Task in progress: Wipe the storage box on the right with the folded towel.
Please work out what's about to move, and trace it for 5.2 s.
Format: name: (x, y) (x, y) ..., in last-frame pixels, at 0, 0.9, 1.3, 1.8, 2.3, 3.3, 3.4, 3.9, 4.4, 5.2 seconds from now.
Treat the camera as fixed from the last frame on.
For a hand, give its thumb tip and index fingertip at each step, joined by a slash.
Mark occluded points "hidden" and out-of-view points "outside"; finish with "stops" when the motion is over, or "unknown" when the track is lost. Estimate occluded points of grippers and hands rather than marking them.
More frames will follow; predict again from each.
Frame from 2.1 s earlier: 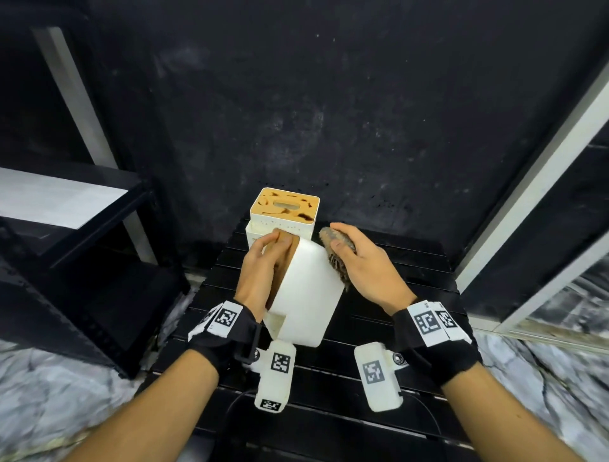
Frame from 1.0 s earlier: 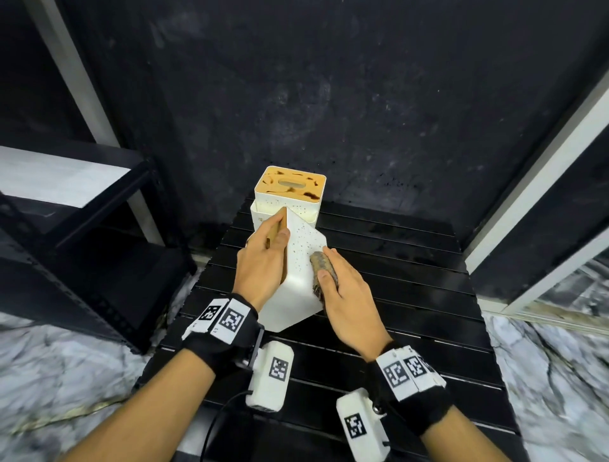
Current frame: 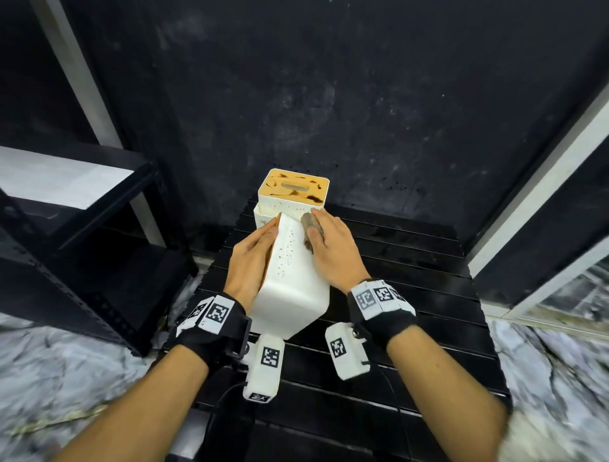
folded gray-brown towel: (310, 229) (290, 264) (299, 222) (299, 265) (317, 231) (330, 281) (325, 283) (325, 243) (323, 295) (309, 261)
left hand: (275, 230)/(282, 219) (276, 226)/(285, 217) (280, 223)/(288, 217) (288, 228)/(299, 216) (284, 224)/(289, 231) (287, 247)/(289, 232) (282, 246)/(285, 233) (276, 242)/(285, 234) (276, 242)/(284, 234) (280, 244)/(289, 232)
right hand: (310, 226)/(311, 211) (288, 268)/(288, 233) (296, 222)/(300, 202) (296, 269)/(298, 234) (310, 208)/(304, 205) (329, 281)/(329, 252) (325, 284)/(326, 254) (325, 243)/(328, 226) (319, 298)/(319, 264) (310, 261)/(309, 232)

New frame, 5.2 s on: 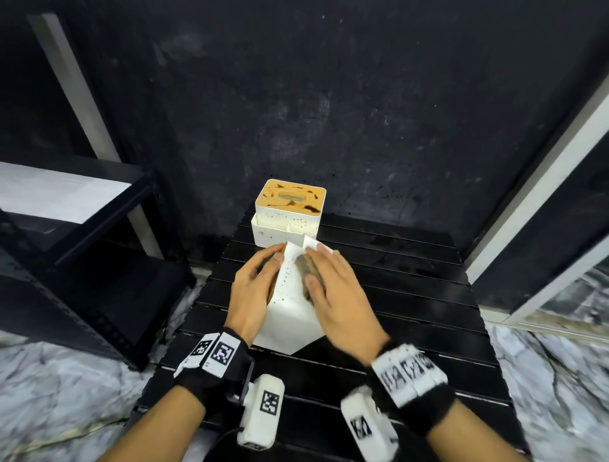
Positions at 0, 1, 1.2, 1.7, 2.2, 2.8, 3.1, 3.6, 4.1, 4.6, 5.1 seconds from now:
white storage box with wooden lid: (290, 297) (291, 302) (304, 292) (305, 288) (301, 297) (295, 285) (302, 291) stops
folded gray-brown towel: (307, 272) (296, 256) (288, 309) (291, 295) (309, 242) (327, 252) (339, 273) (335, 295) (328, 303) (328, 241) (331, 277)
left hand: (278, 256)/(287, 244) (281, 255)/(292, 244) (284, 257)/(294, 246) (287, 258)/(297, 248) (287, 251)/(294, 244) (283, 232)/(296, 243) (291, 245)/(301, 249) (279, 271)/(285, 258) (276, 250)/(286, 243) (275, 249)/(283, 235) (279, 252)/(288, 239)
right hand: (308, 273)/(307, 244) (296, 259)/(297, 231) (285, 321)/(286, 276) (285, 304)/(293, 261) (304, 234)/(306, 216) (324, 248)/(327, 218) (338, 274)/(341, 241) (335, 292)/(336, 264) (327, 300)/(330, 270) (330, 232)/(322, 227) (328, 275)/(330, 251)

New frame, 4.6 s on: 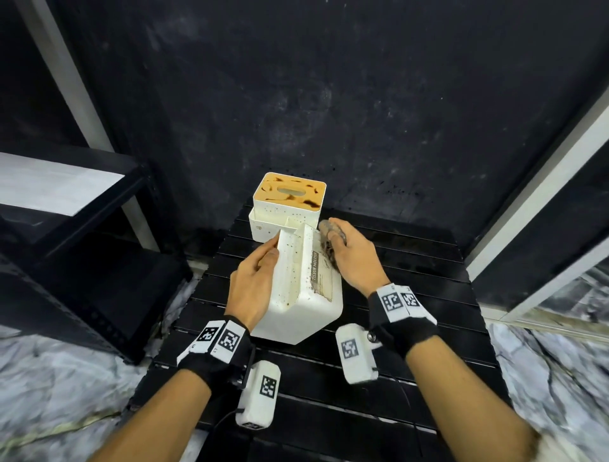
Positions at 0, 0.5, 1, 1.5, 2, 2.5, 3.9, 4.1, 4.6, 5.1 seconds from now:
folded gray-brown towel: (328, 238) (331, 276) (322, 283) (325, 236) (322, 248) (316, 275) (318, 241) (323, 236) (327, 239) (339, 256)
left hand: (273, 246)/(282, 231) (278, 249)/(287, 235) (274, 249)/(284, 238) (274, 250)/(282, 237) (276, 251)/(285, 237) (276, 251)/(287, 240) (276, 251)/(286, 238) (275, 251)/(285, 238) (278, 250)/(287, 238) (275, 252)/(288, 243)
right hand: (330, 229)/(322, 223) (328, 274)/(330, 248) (322, 283)/(319, 256) (325, 225)/(317, 225) (318, 243)/(314, 232) (311, 279)/(312, 248) (313, 236)/(311, 222) (315, 217)/(311, 219) (310, 218)/(304, 227) (336, 246)/(331, 236)

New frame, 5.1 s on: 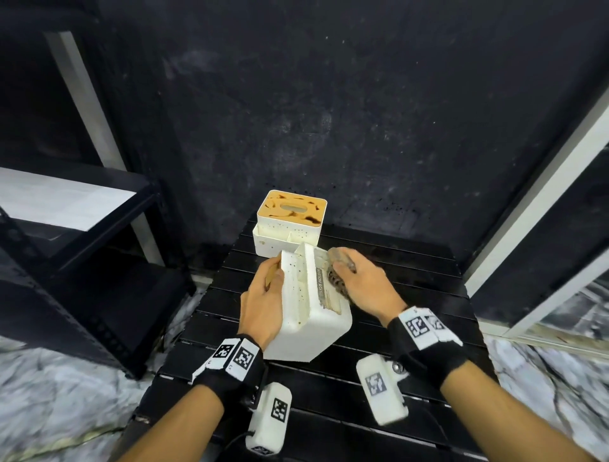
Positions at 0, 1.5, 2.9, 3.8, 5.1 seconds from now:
white storage box with wooden lid: (306, 303) (346, 327) (344, 318) (342, 319) (339, 318)
folded gray-brown towel: (338, 270) (388, 286) (375, 303) (364, 313) (365, 315)
left hand: (277, 266)/(289, 257) (327, 350)/(333, 277) (338, 345)/(328, 276) stops
right hand: (335, 259)/(330, 250) (377, 298)/(377, 263) (367, 311)/(374, 292) (355, 319)/(361, 297) (368, 334)/(369, 307)

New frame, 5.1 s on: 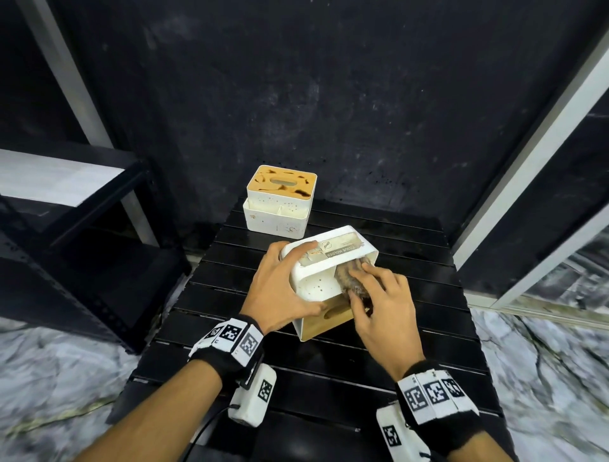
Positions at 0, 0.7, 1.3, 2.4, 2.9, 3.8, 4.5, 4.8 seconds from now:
white storage box with wooden lid: (326, 281) (330, 277) (329, 275) (328, 272) (329, 273) (325, 280) (324, 270) (324, 269)
folded gray-brown towel: (351, 278) (308, 294) (317, 294) (314, 293) (307, 295) (350, 280) (321, 288) (320, 283)
left hand: (323, 306)/(316, 243) (305, 264)/(314, 242) (304, 261)/(314, 242) stops
right hand: (354, 296)/(355, 270) (307, 303)/(306, 279) (315, 304)/(319, 275) (315, 299)/(319, 271) (308, 302)/(307, 278) (356, 287)/(344, 264) (317, 288)/(326, 267) (307, 287)/(318, 273)

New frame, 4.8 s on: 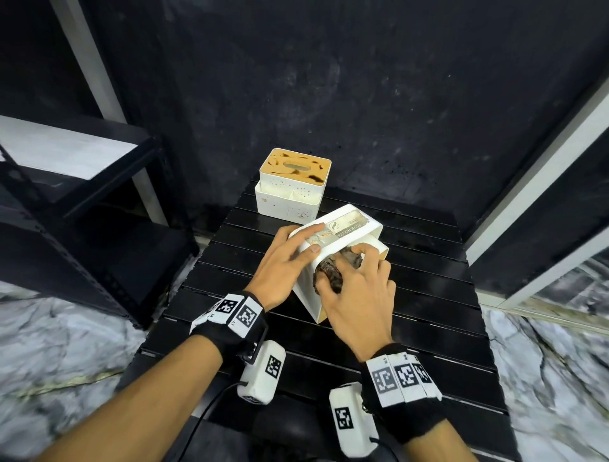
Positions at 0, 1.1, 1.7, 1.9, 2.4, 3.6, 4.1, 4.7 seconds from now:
white storage box with wooden lid: (336, 255) (339, 264) (338, 259) (330, 251) (313, 252) (323, 275) (324, 272) (335, 246)
folded gray-brown towel: (334, 269) (398, 295) (417, 321) (417, 321) (417, 321) (417, 321) (417, 321) hidden
left hand: (315, 245)/(324, 225) (328, 256)/(320, 220) (326, 244)/(314, 215) (323, 238)/(304, 215) (303, 257)/(287, 238) (297, 313)/(298, 271) (299, 303)/(297, 258) (315, 270)/(309, 237)
right hand: (318, 273)/(329, 260) (399, 285)/(400, 280) (337, 262)/(344, 259) (316, 258)/(336, 236) (308, 267)/(330, 223) (349, 320)/(335, 273) (339, 311)/(353, 273) (350, 276)/(361, 247)

